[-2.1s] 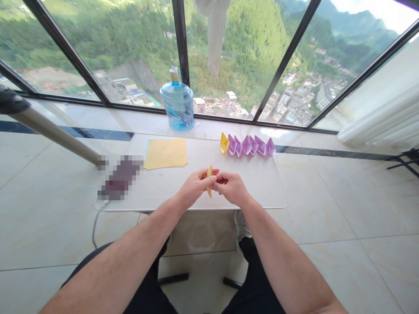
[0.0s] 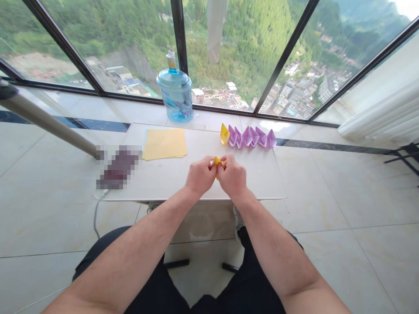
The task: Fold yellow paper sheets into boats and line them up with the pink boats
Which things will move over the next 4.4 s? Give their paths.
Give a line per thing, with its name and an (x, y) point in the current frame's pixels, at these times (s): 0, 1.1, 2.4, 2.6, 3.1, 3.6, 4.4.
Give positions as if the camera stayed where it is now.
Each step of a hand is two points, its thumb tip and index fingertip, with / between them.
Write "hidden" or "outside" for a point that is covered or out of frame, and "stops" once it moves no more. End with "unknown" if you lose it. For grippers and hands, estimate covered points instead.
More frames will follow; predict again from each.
yellow folded paper boat: (217, 166) (210, 157) (208, 165) (207, 166) (207, 171) (204, 168) (212, 165)
left hand: (216, 164)/(218, 162) (211, 156)/(209, 150) (218, 156)/(216, 157) (216, 155)/(216, 160) (214, 162)/(216, 164) (209, 158)/(210, 158) (213, 153)/(216, 153)
right hand: (220, 162)/(222, 162) (222, 156)/(225, 149) (211, 169)/(214, 167) (209, 172)/(212, 171) (206, 172)/(209, 173) (206, 172)/(209, 172) (214, 161)/(217, 166)

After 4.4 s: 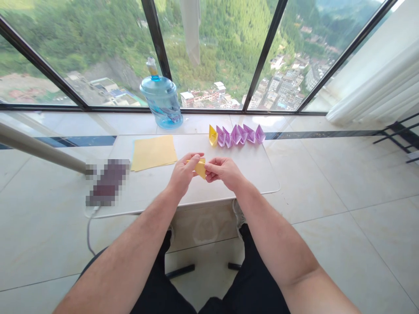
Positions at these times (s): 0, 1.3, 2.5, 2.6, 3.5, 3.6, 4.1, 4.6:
left hand: (200, 156)/(204, 155) (202, 166)/(201, 155) (202, 163)/(204, 149) (200, 158)/(203, 150) (206, 164)/(208, 162) (207, 165)/(209, 164) (206, 167)/(208, 160) (205, 165)/(205, 155)
right hand: (201, 165)/(206, 169) (205, 169)/(203, 161) (213, 162)/(206, 158) (212, 163)/(205, 159) (207, 162)/(205, 156) stops

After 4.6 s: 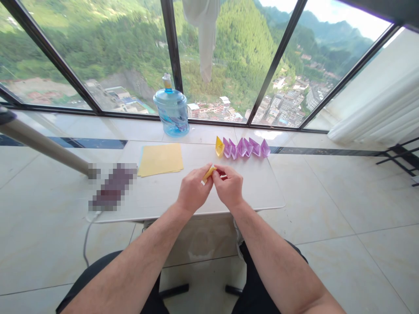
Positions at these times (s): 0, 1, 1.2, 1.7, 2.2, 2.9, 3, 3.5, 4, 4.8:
yellow folded paper boat: (209, 174) (212, 177) (212, 178) (209, 175) (211, 175) (210, 177) (209, 177) (210, 182) (214, 181) (215, 177)
left hand: (212, 175)/(213, 165) (216, 177)/(221, 169) (216, 177)/(221, 170) (217, 175)/(217, 165) (219, 179)/(215, 177) (218, 181)/(217, 183) (216, 181)/(217, 182) (219, 187)/(216, 192) (216, 173)/(210, 175) (219, 185)/(215, 182)
right hand: (215, 171)/(212, 166) (220, 170)/(217, 170) (220, 171)/(218, 171) (213, 172)/(213, 170) (213, 172)/(217, 172) (212, 172)/(213, 173) (210, 173)/(211, 171) (210, 177)/(209, 177) (212, 173)/(211, 171) (216, 170)/(216, 170)

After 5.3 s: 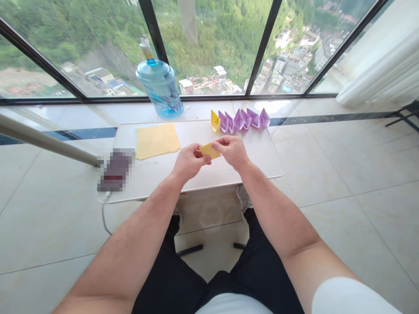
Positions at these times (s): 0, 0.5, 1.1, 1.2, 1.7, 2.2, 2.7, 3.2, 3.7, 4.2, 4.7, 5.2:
yellow folded paper boat: (210, 151) (206, 156) (198, 148) (199, 150) (191, 140) (195, 147) (199, 157) (200, 156) (209, 148) (213, 146) (217, 147) (216, 149)
left hand: (214, 158)/(209, 155) (209, 146)/(204, 150) (187, 135)/(186, 136) (196, 139)/(195, 136) (174, 129)/(173, 134) (188, 133)/(184, 136) (197, 139)/(193, 142) (193, 137)/(200, 139) (210, 148)/(211, 152) (209, 154)/(209, 160) (210, 156)/(217, 147) (210, 159)/(219, 149)
right hand: (211, 144)/(211, 146) (206, 144)/(209, 150) (207, 144)/(207, 145) (206, 145)/(207, 146) (207, 142)/(208, 144) (203, 147)/(208, 147) (204, 165)/(197, 149) (200, 161)/(202, 154) (209, 149)/(214, 146) (211, 150)/(213, 148) (214, 148)/(214, 147) (217, 147)/(214, 142)

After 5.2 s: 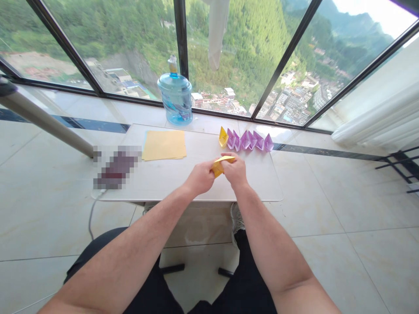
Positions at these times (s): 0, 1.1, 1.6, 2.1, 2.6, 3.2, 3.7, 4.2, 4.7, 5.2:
yellow folded paper boat: (222, 164) (210, 157) (212, 157) (213, 160) (212, 160) (211, 162) (213, 161) (213, 161) (213, 163) (212, 166)
left hand: (215, 172)/(224, 164) (201, 157)/(205, 151) (209, 154)/(204, 149) (215, 163)/(213, 158) (212, 157)/(210, 154) (209, 155)/(207, 156) (215, 162)/(211, 164) (215, 162)/(212, 161) (213, 161)/(210, 164) (212, 162)/(211, 164)
right hand: (223, 161)/(220, 156) (224, 160)/(217, 155) (221, 161)/(221, 166) (216, 162)/(217, 159) (217, 161)/(217, 161) (215, 162)/(215, 161) (213, 162)/(213, 164) (215, 162)/(215, 161) (215, 162)/(214, 164) (215, 163)/(214, 166)

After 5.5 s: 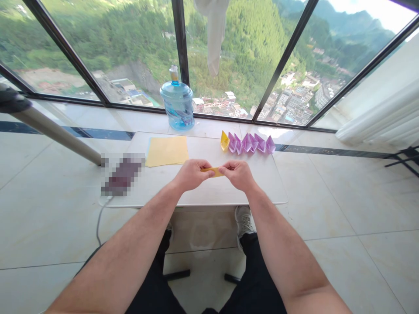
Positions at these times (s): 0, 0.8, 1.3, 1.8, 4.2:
yellow folded paper boat: (215, 172) (214, 174) (211, 164) (208, 167) hidden
left hand: (216, 173)/(212, 174) (213, 179)/(211, 178) (207, 160)/(203, 155) (205, 165)/(203, 156) (206, 159)/(202, 153)

